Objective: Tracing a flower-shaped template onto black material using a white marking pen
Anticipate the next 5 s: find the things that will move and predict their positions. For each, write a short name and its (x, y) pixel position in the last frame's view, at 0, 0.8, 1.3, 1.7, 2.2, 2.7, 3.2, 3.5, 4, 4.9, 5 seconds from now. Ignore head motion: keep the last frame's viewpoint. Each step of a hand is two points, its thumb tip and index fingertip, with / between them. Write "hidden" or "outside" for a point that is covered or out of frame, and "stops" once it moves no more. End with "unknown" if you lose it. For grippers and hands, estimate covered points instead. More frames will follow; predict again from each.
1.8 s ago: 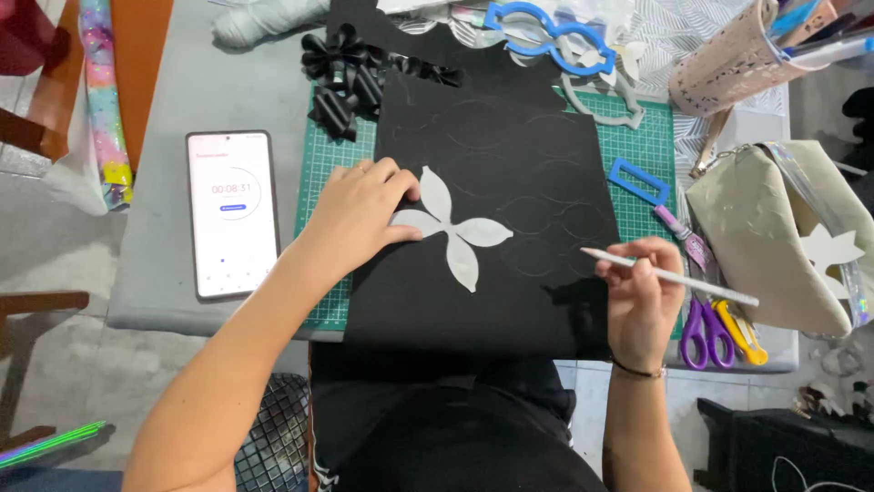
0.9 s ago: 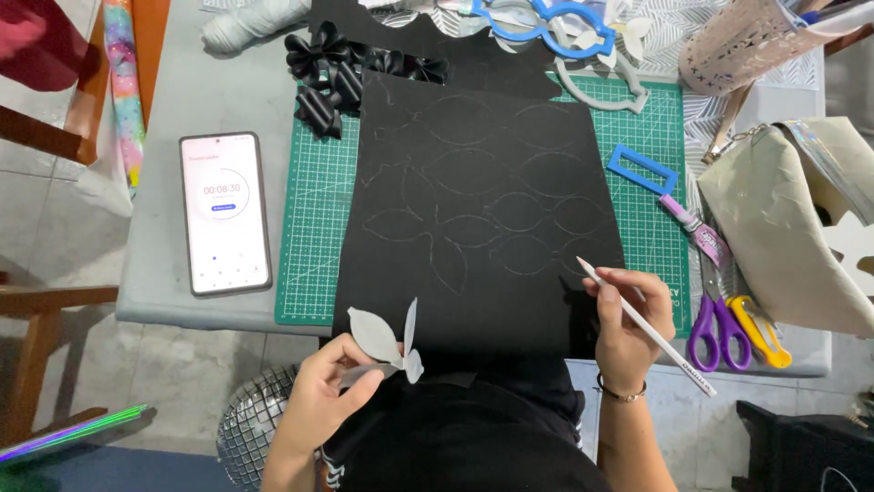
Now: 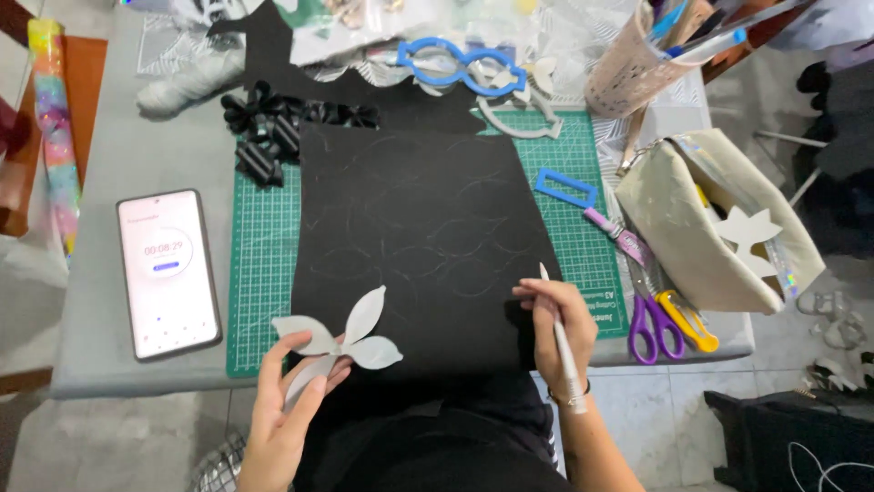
white four-petal flower template: (340, 350) (470, 309) (480, 312) (481, 312) (469, 277) (423, 200) (422, 200) (423, 203) (426, 206) (427, 217) (435, 221)
white marking pen: (561, 339) (566, 334) (554, 311) (538, 317) (551, 291) (533, 284) (519, 294) stops
black sheet with traced outlines: (417, 253) (417, 253) (420, 266) (431, 271) (414, 230) (385, 197) (378, 198) stops
left hand: (317, 375)/(311, 335) (452, 359)/(438, 289) (317, 232)/(284, 189) (328, 190)/(295, 164) (333, 122)/(316, 137) (288, 47)/(263, 67) (400, 174)/(392, 143) (423, 216)/(414, 182) (429, 219)/(422, 180) (404, 252)/(379, 220) (417, 259)/(392, 235)
right hand: (544, 296)/(527, 285) (559, 292)/(544, 277) (518, 290)/(530, 256) (483, 322)/(510, 265) (497, 286)/(518, 240) (494, 277)/(503, 244) (502, 270)/(482, 252) (503, 271)/(485, 253) (501, 272)/(487, 254) (492, 271)/(487, 255) (492, 271)/(488, 254)

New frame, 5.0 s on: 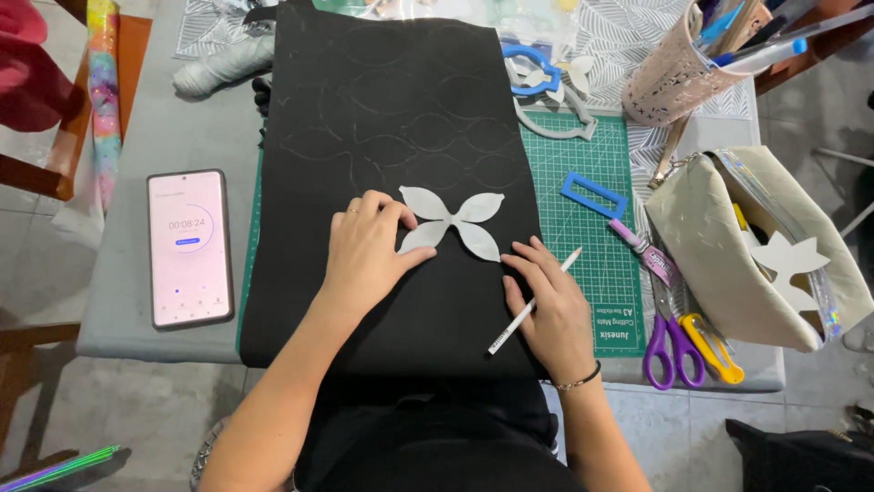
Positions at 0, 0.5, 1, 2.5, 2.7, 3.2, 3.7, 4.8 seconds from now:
white four-petal flower template: (452, 220) (458, 224) (472, 220) (484, 222) stops
white marking pen: (534, 302) (536, 285) (548, 279) (554, 278) (556, 277) (561, 277) (557, 277) (546, 277)
left hand: (430, 256)/(406, 231) (443, 264)/(429, 222) (457, 255)/(445, 216) (465, 256)/(454, 216) (463, 253)/(454, 216) (466, 254)/(455, 214) (467, 256)/(458, 220) (503, 271)/(490, 220)
right hand: (505, 277)/(501, 259) (497, 264)/(517, 238) (513, 256)/(527, 246) (512, 255)/(537, 240) (513, 255)/(545, 232) (526, 253)/(547, 237) (521, 253)/(536, 241) (516, 256)/(522, 236)

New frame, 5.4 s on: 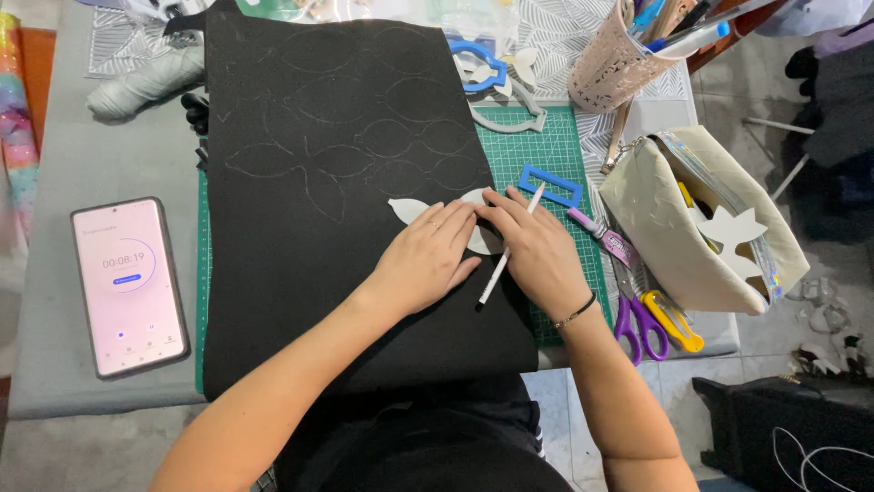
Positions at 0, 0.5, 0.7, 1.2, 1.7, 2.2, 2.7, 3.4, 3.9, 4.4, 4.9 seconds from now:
white marking pen: (509, 246) (512, 241) (514, 241) (517, 233) (521, 233) (574, 193) (499, 161) (496, 172) (506, 170) (530, 162) (540, 164)
left hand: (482, 262)/(475, 216) (457, 248)/(466, 224) (477, 289)/(483, 248) (483, 256)/(481, 215) (484, 257)/(483, 214) (494, 266)/(483, 213) (495, 269)/(484, 221) (493, 270)/(483, 221) (492, 273)/(484, 213) (498, 273)/(487, 215) (500, 275)/(488, 215)
right hand: (510, 232)/(479, 210) (512, 230)/(480, 213) (512, 226)/(482, 216) (514, 223)/(494, 216) (513, 224)/(490, 215) (539, 162)/(521, 174) (468, 182)/(483, 167) (460, 196)/(478, 181) (469, 182)/(489, 173) (495, 169)/(516, 166) (505, 168)/(525, 167)

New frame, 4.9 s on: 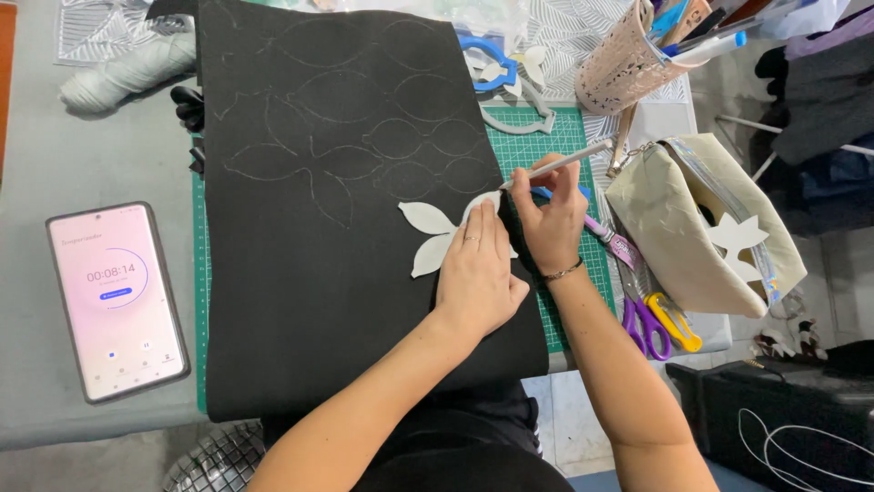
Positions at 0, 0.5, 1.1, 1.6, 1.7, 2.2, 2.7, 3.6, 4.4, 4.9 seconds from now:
white marking pen: (554, 165) (535, 179) (522, 186) (516, 192) (515, 195) (521, 190) (565, 162) (519, 188) (547, 172) (564, 174)
right hand: (518, 168)/(539, 167) (500, 181)/(518, 180) (473, 196)/(496, 191) (474, 206)/(493, 200) (474, 207)/(492, 204) (479, 198)/(497, 195) (518, 166)/(539, 165) (475, 206)/(495, 193) (518, 173)/(532, 176) (526, 174)/(544, 177)

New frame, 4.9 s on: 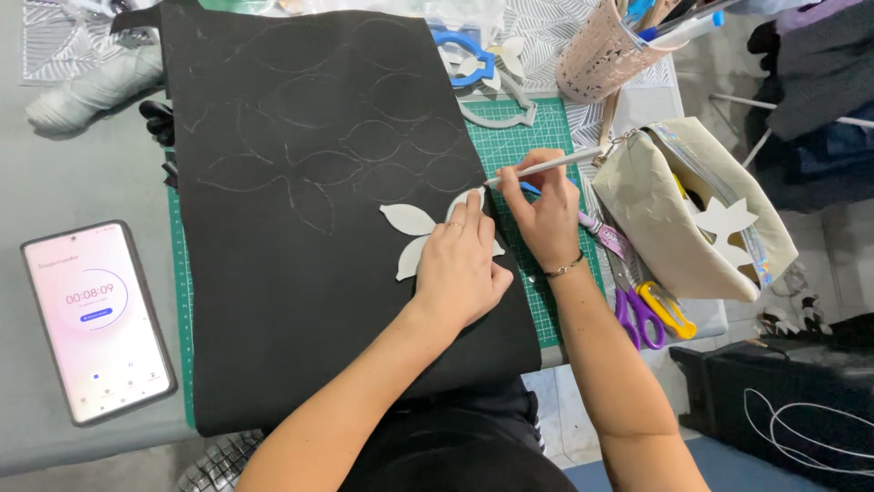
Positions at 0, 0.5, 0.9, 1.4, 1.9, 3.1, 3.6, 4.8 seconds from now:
white marking pen: (544, 167) (537, 172) (540, 166) (544, 174) (540, 177) (540, 178) (534, 189) (530, 257)
left hand: (492, 266)/(482, 215) (491, 265)/(483, 219) (466, 229)/(474, 216) (467, 206)/(476, 205) (473, 212)/(473, 208) stops
right hand: (505, 169)/(524, 170) (503, 172)/(520, 174) (505, 170)/(520, 174) (507, 175)/(522, 178) (504, 179)/(518, 183) (506, 182)/(521, 185) (494, 195)/(511, 194) (487, 259)/(494, 236)

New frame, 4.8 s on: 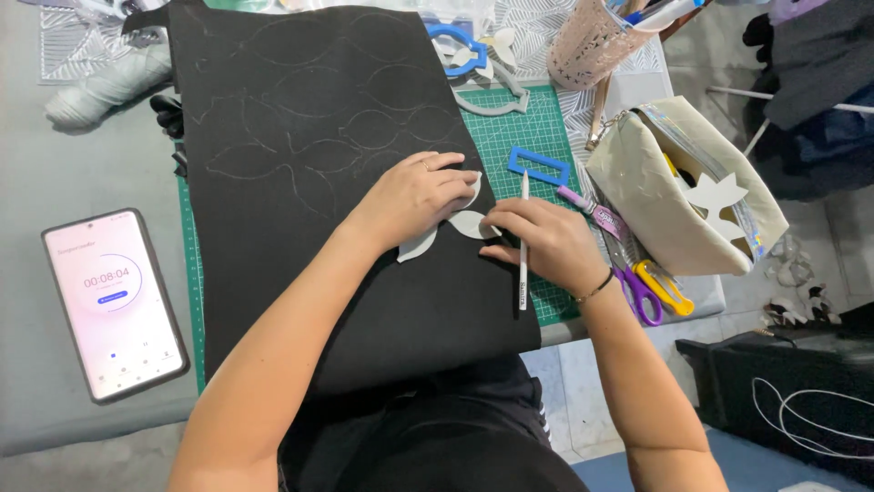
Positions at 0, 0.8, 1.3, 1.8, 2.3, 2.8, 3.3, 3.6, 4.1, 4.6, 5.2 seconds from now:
white marking pen: (524, 241) (561, 215) (539, 183) (530, 189) (525, 194) (526, 192) (540, 235) (523, 249) (537, 245) (580, 218) (569, 226)
left hand: (468, 202)/(469, 194) (463, 207)/(460, 197) (463, 204)/(459, 197) (464, 204)/(462, 196) (464, 205)/(464, 195) (464, 203)/(464, 195) (457, 212)/(473, 194) (458, 217)/(473, 192) (469, 259)/(485, 221) (479, 263)/(496, 227) (480, 264)/(497, 229)
right hand: (483, 244)/(488, 221) (544, 204)/(512, 160) (497, 185)/(512, 184) (484, 193)/(501, 193) (476, 197)/(494, 197) (475, 195)/(495, 197) (522, 210)/(492, 206) (504, 231)/(484, 228) (510, 229)/(492, 225) (539, 212)/(552, 216) (528, 216)/(541, 224)

